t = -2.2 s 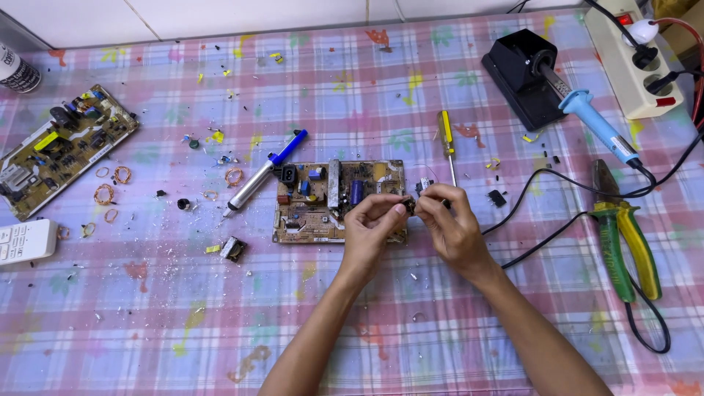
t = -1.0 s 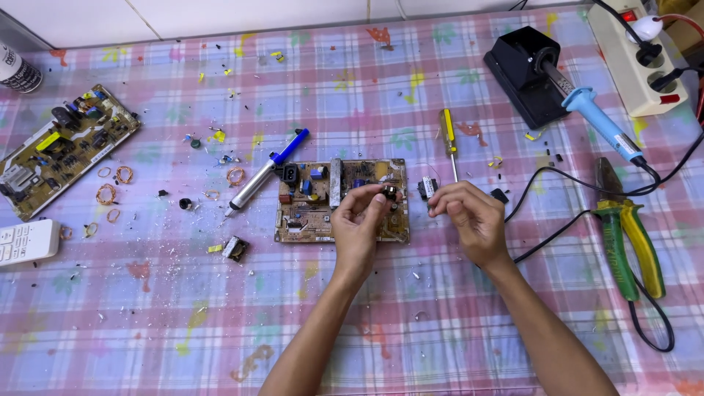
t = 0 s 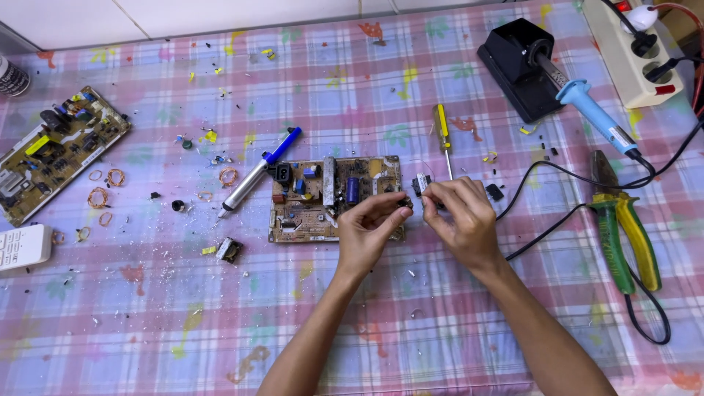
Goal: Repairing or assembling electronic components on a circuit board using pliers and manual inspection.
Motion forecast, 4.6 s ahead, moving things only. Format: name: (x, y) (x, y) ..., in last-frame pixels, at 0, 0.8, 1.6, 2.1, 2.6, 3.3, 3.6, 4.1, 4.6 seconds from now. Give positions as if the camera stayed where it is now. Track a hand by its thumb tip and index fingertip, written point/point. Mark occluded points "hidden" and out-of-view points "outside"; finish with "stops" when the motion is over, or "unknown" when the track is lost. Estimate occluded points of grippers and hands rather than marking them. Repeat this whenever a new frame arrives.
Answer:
small black transformer bobbin with copper winding: (406, 204) (408, 204) (413, 206) (410, 205) (410, 208) (394, 197) (390, 193) (387, 192) (394, 191)
small black square coil with silver center: hidden hidden hidden hidden hidden (438, 199) (443, 191) (452, 180) (451, 178)
left hand: (410, 211)/(404, 192) (411, 212)/(405, 190) (405, 207)/(415, 196) (401, 208)/(407, 193) (414, 217)/(408, 196) (391, 203)/(391, 184) (391, 204)/(389, 183) (387, 199)/(385, 185) (394, 201)/(392, 184)
right hand: (425, 194)/(424, 194) (421, 199)/(421, 198) (425, 199)/(424, 201) (416, 210)/(417, 206) (425, 201)/(417, 202) (447, 175)/(443, 170) (435, 200)/(436, 197) (428, 207)/(426, 199) (419, 203)/(415, 196)

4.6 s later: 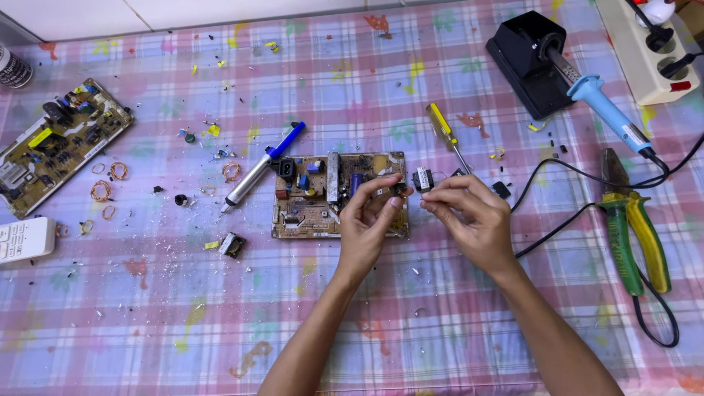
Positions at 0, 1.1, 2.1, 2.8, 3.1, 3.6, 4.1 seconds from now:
small black transformer bobbin with copper winding: (399, 189) (416, 202) (416, 207) (415, 200) (404, 202) stops
green disc component with leads: hidden (424, 206) (420, 206) (422, 199) (432, 188) (430, 201) (428, 199)
left hand: (399, 199)/(397, 182) (411, 208)/(411, 194) (414, 209)/(415, 198) (416, 207)/(413, 191) (410, 205)/(404, 192) (409, 206)/(404, 193) (415, 209)/(404, 199)
right hand: (424, 202)/(421, 195) (427, 208)/(427, 212) (423, 209)/(423, 214) (430, 198)/(433, 194) (438, 188)/(441, 183) (434, 203)/(439, 196) (436, 199)/(438, 193)

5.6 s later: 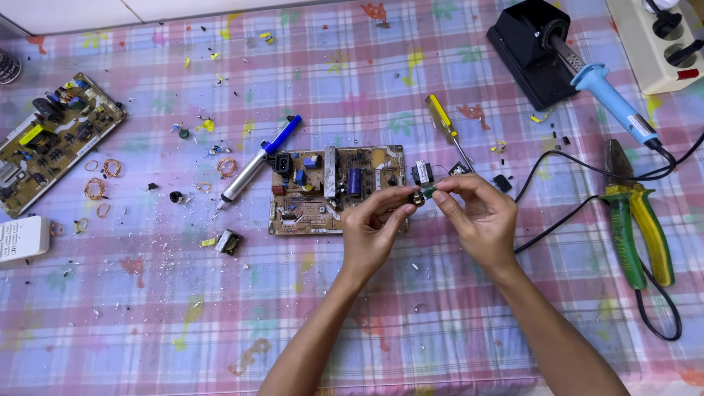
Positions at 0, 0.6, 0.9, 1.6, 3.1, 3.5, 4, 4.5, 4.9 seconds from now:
small black transformer bobbin with copper winding: (417, 198) (415, 196) (420, 200) (421, 203) (403, 189) (408, 193) stops
right hand: (435, 192)/(440, 187) (451, 188)/(441, 175) (430, 196)/(430, 194) (431, 196)/(429, 190) (425, 203)/(439, 195) (425, 197)/(433, 197) (427, 196)/(436, 196) stops

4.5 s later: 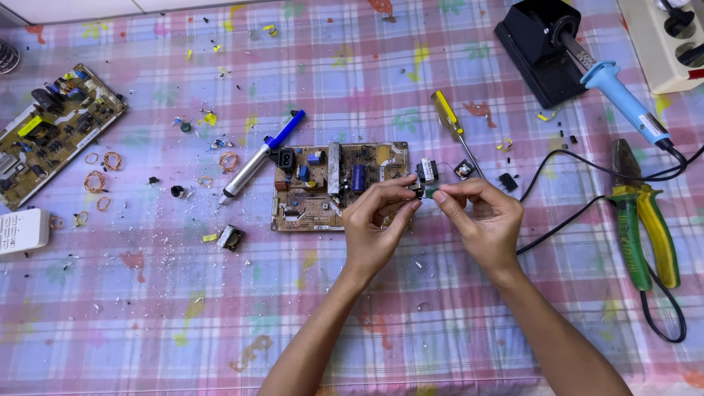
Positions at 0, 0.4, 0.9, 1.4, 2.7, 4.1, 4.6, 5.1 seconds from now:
small black transformer bobbin with copper winding: (418, 190) (418, 192) (422, 205) (418, 202) (416, 200) (414, 196) (414, 195) (410, 189)
green disc component with leads: (430, 191) (431, 194) (435, 204) (431, 205) (451, 182) stops
left hand: (418, 200)/(412, 194) (419, 202)/(413, 196) (427, 213)/(417, 187) (420, 213)/(411, 179) (425, 211)/(407, 178) (414, 201)/(409, 185) (412, 202)/(407, 188) (408, 194)/(401, 181)
right hand: (436, 192)/(443, 189) (437, 191)/(438, 184) (440, 201)/(443, 191) (435, 199)/(435, 194) (436, 206)/(443, 195) (431, 203)/(426, 205) (427, 219)/(420, 218) (418, 222)/(420, 222)

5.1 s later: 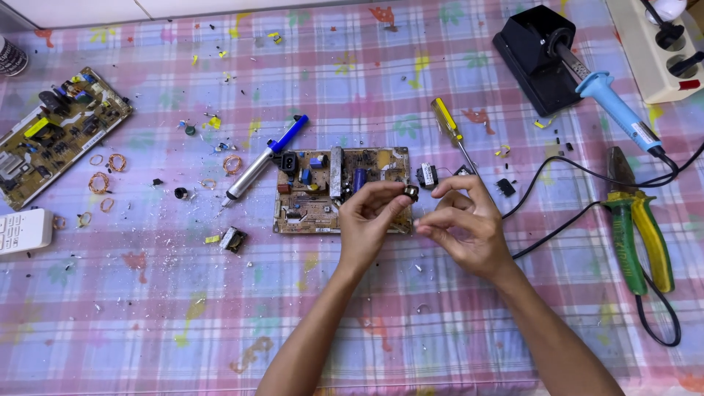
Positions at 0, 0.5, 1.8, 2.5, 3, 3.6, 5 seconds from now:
small black transformer bobbin with copper winding: (410, 192) (436, 223) (423, 209) (423, 208) (418, 198) (413, 196) (424, 204)
left hand: (408, 198)/(402, 185) (441, 235)/(432, 193) (432, 218)/(425, 196) (432, 219)/(425, 196) (418, 209)/(415, 181) (410, 201)/(411, 182) (424, 215)/(414, 186)
right hand: (418, 224)/(420, 224) (441, 199)/(437, 202) (438, 206)/(450, 197) (439, 197)/(441, 194) (445, 191)/(447, 189) (432, 200)/(436, 195) (439, 206)/(442, 204)

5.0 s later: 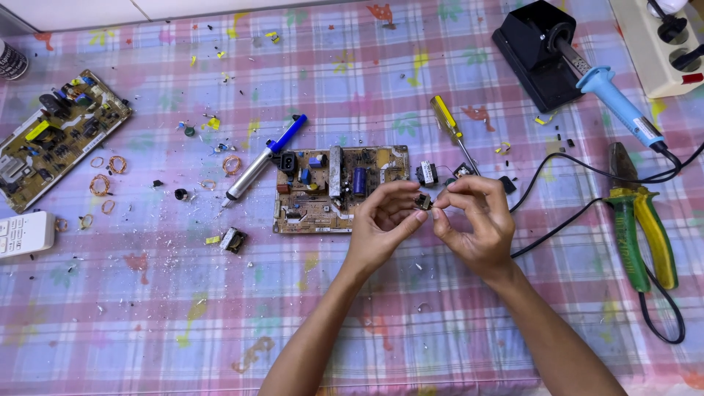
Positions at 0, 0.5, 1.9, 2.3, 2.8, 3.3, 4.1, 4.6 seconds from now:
small black transformer bobbin with copper winding: (424, 202) (424, 202) (425, 205) (419, 194) (391, 181) (401, 189) (414, 196) (420, 200)
green disc component with leads: (450, 181) (450, 181) (450, 181) (450, 183) (450, 184) (444, 191) (436, 206) (432, 205)
left hand: (424, 213)/(414, 184) (420, 206)/(424, 185) (426, 215)/(422, 192) (421, 206)/(415, 181) (389, 189)/(382, 172) (400, 198)/(396, 175) (416, 208)/(408, 189) (426, 212)/(420, 191)
right hand: (438, 204)/(441, 202) (436, 204)/(440, 200) (436, 207)/(437, 205) (448, 189)/(451, 174) (450, 195)/(453, 178) (441, 193)/(448, 188) (438, 206)/(441, 210) (440, 212)/(436, 213)

